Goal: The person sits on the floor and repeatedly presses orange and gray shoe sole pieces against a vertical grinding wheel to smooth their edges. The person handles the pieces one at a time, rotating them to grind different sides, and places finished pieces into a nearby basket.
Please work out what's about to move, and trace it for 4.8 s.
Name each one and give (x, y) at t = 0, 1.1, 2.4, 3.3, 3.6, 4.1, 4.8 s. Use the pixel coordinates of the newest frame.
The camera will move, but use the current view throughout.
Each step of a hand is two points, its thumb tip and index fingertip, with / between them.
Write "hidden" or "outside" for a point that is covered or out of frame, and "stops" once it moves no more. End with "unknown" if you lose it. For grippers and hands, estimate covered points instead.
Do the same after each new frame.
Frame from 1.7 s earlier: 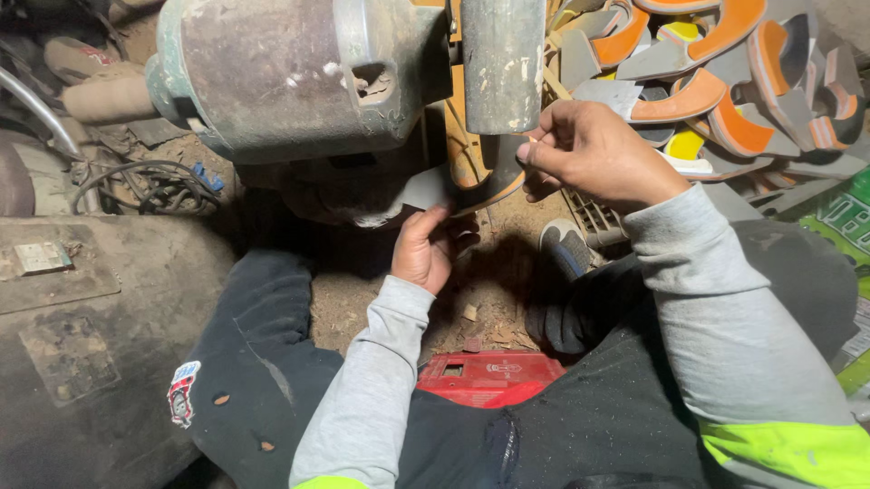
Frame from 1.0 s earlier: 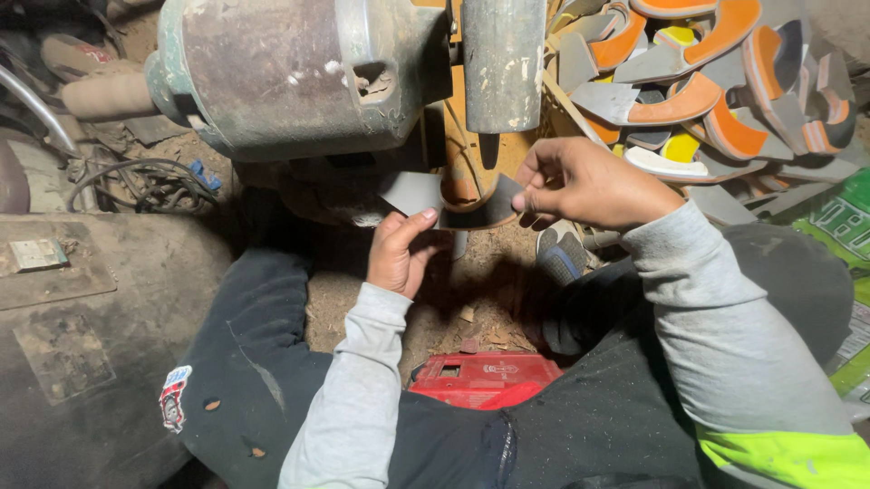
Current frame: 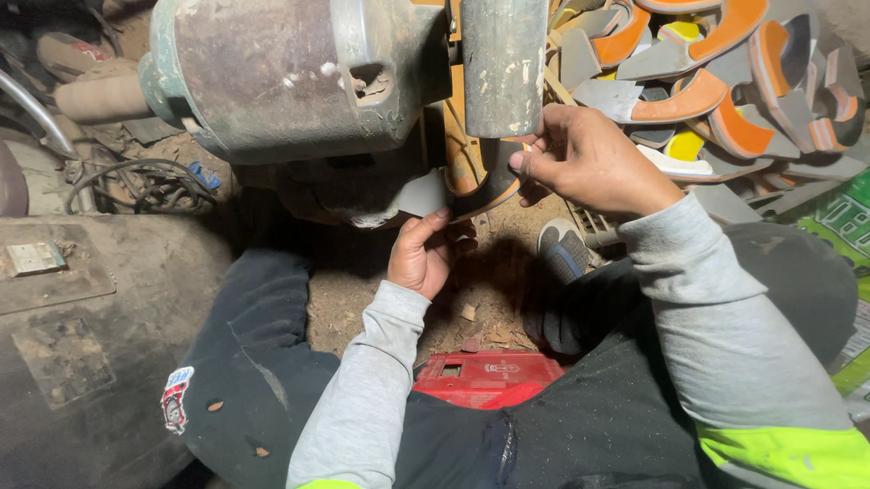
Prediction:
gray and black curved sole piece: (469, 201) (490, 180) (474, 182) (484, 210) (492, 207) (488, 178) (487, 172)
left hand: (437, 213)/(451, 208) (474, 200)/(480, 185) (449, 197)/(455, 182) (446, 255)/(452, 219) (484, 242)/(479, 217) (475, 223)/(480, 201) (484, 218)/(485, 197)
right hand: (511, 159)/(519, 158) (546, 131)/(549, 108) (534, 139)/(543, 124) (537, 187)/(534, 162) (538, 167)/(537, 134) (518, 146)/(533, 92) (516, 129)/(528, 71)

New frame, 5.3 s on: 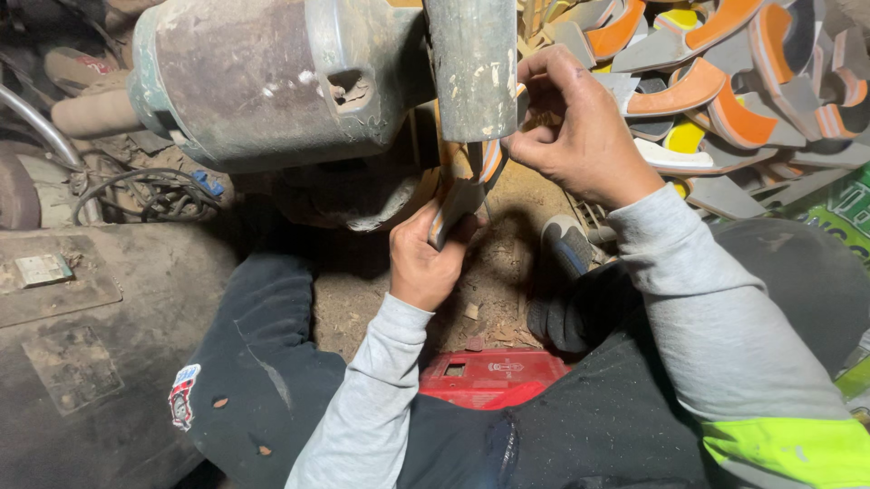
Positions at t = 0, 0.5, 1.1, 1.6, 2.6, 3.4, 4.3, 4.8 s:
gray and black curved sole piece: (476, 177) (475, 200) (478, 176) (468, 190) (469, 216) (474, 225) (460, 178) (444, 223)
left hand: (471, 218)/(473, 200) (438, 246)/(446, 219) (475, 215)/(475, 204) (451, 221)/(454, 196) (426, 260)/(436, 228) (451, 246)/(444, 237) (415, 189)/(414, 171) (404, 230)/(404, 226)
right hand: (506, 136)/(513, 82) (508, 178)/(520, 136) (507, 136)/(522, 82) (496, 155)/(514, 109) (495, 216)/(508, 182) (520, 202)/(522, 177) (511, 146)/(515, 116) (502, 216)/(501, 199)

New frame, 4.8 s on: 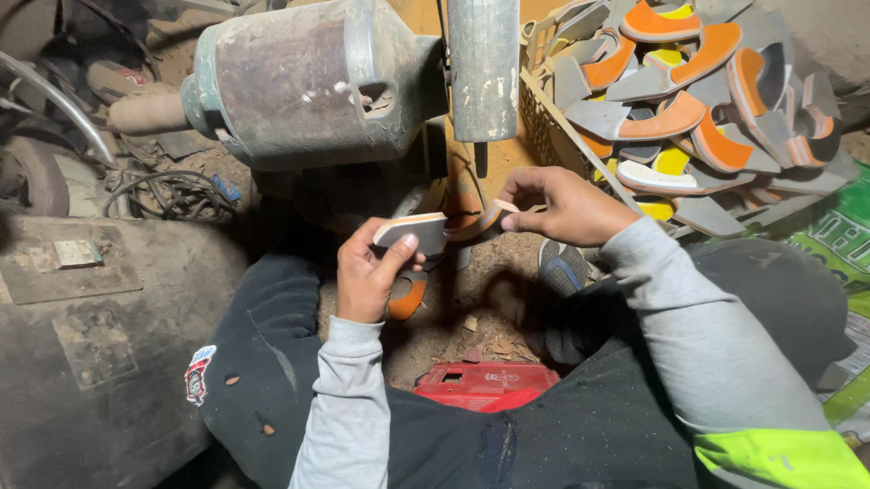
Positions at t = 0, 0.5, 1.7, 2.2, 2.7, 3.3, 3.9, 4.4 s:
gray and black curved sole piece: (449, 231) (482, 237) (740, 148) hidden hidden hidden hidden hidden
orange and gray curved sole piece: (408, 297) hidden hidden (415, 289) (447, 270) (502, 237) (537, 189) (539, 192)
left hand: (412, 235)/(411, 232) (425, 239)/(431, 245) (436, 268)/(433, 267) (429, 297)/(409, 279) (455, 316)/(443, 297) (472, 259)/(477, 252) (565, 221)/(578, 231) (561, 212)/(575, 224)
right hand: (503, 227)/(503, 211) (529, 233)/(520, 201) (797, 158)/(784, 143) (774, 360)/(786, 356) (635, 212)/(647, 174) (523, 256)/(506, 227) (506, 136)/(510, 143) (508, 128)/(514, 128)

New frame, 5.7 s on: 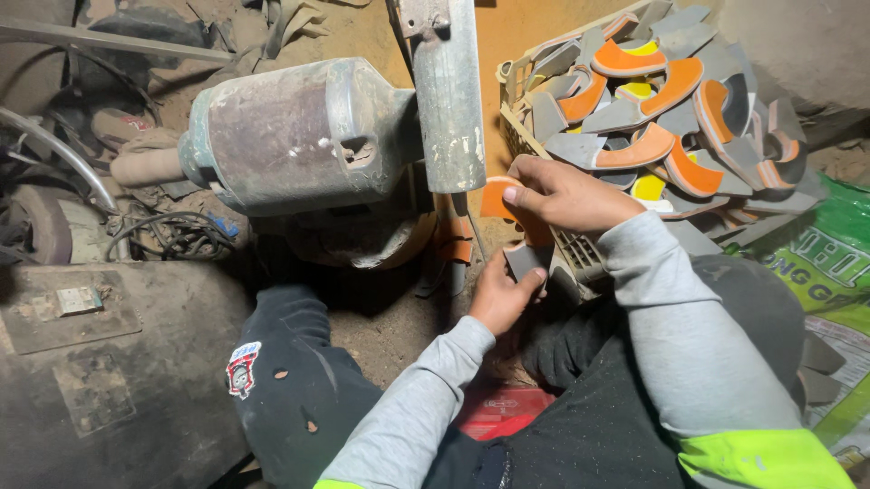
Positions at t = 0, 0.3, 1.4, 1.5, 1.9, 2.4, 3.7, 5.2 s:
orange and gray curved sole piece: (527, 224) (508, 212) (501, 198) (499, 198) (496, 198) (491, 215) (485, 219) (498, 203)
left hand: (544, 273)/(532, 256) (568, 254)/(539, 229) (580, 233)/(574, 214) (579, 237)/(573, 221) (558, 256)/(565, 231) (525, 252)/(535, 234) (503, 236)/(511, 237) (587, 252)/(568, 230)
right hand: (503, 194)/(513, 189) (503, 219)/(497, 185) (499, 213)/(491, 176) (492, 209)/(490, 174) (495, 194)/(488, 180) (495, 180)/(494, 177) (483, 172)/(480, 167) (503, 210)/(497, 185)

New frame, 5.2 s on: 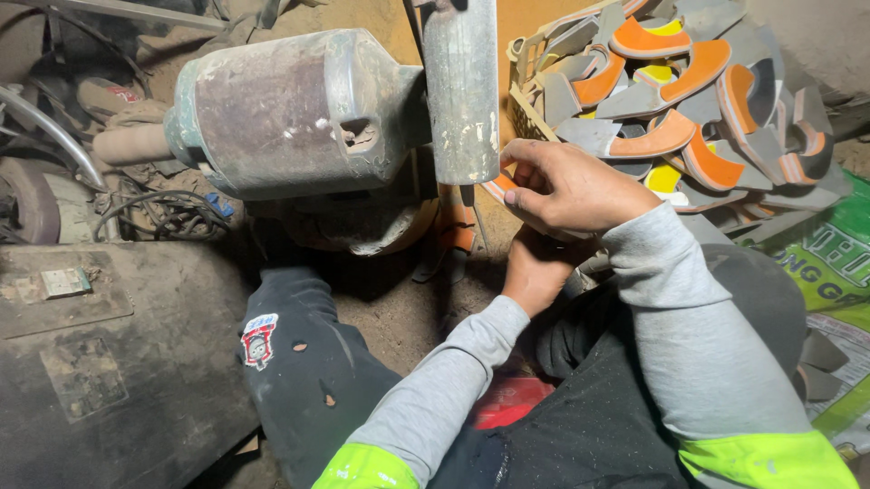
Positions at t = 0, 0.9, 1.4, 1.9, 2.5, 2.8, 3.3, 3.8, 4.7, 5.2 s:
orange and gray curved sole piece: (504, 190) (507, 211) (498, 212) (498, 203) (494, 205) (515, 211) (541, 228) (524, 223) (530, 232) (520, 204)
left hand: (594, 244)/(575, 219) (548, 258)/(551, 234) (516, 246)/(528, 242) (502, 229)/(518, 217) (516, 240)/(528, 236) (566, 266)/(556, 243) (571, 284)/(532, 264) (534, 265)/(521, 265) (529, 268)/(548, 249) (548, 257)/(557, 236)
right hand: (510, 198)/(504, 172) (500, 170)/(495, 157) (487, 158)/(487, 142) (479, 160)/(489, 137) (487, 155)/(485, 138) (507, 188)/(493, 165) (547, 195)/(532, 200) (535, 219)/(513, 164) (522, 213)/(540, 204) (534, 198)/(565, 204)

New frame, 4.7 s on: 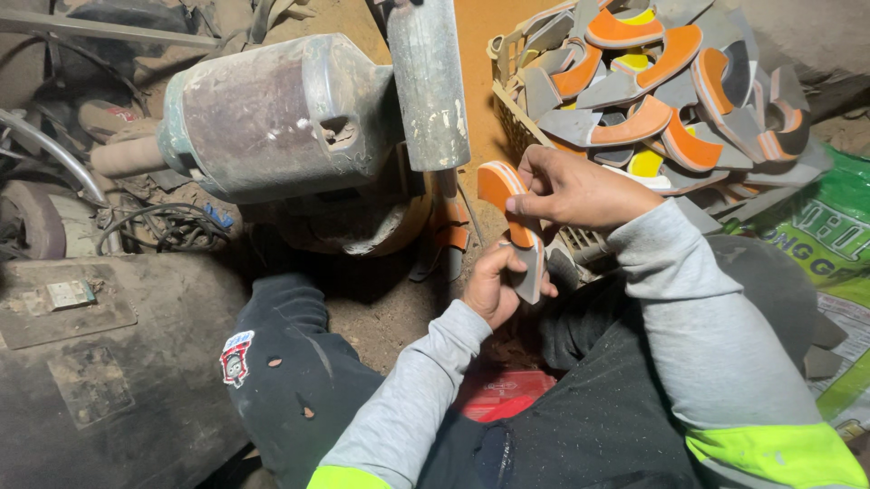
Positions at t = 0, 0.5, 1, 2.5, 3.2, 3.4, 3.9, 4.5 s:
orange and gray curved sole piece: (519, 224) (509, 197) (496, 168) (495, 167) (480, 185) (481, 184) (485, 174) (482, 174)
left hand: (520, 260)/(539, 240) (538, 247)/(547, 227) (539, 232)/(549, 213) (558, 211)/(563, 185) (510, 227)/(514, 198) (501, 225)/(507, 199) (490, 207)/(494, 182) (489, 204)/(488, 185)
right hand: (509, 205)/(527, 196) (521, 190)/(553, 195) (501, 174)/(514, 159) (500, 171)/(501, 137) (483, 155)/(502, 151) (481, 151)/(500, 150) (475, 134)/(491, 130) (471, 128)/(488, 124)

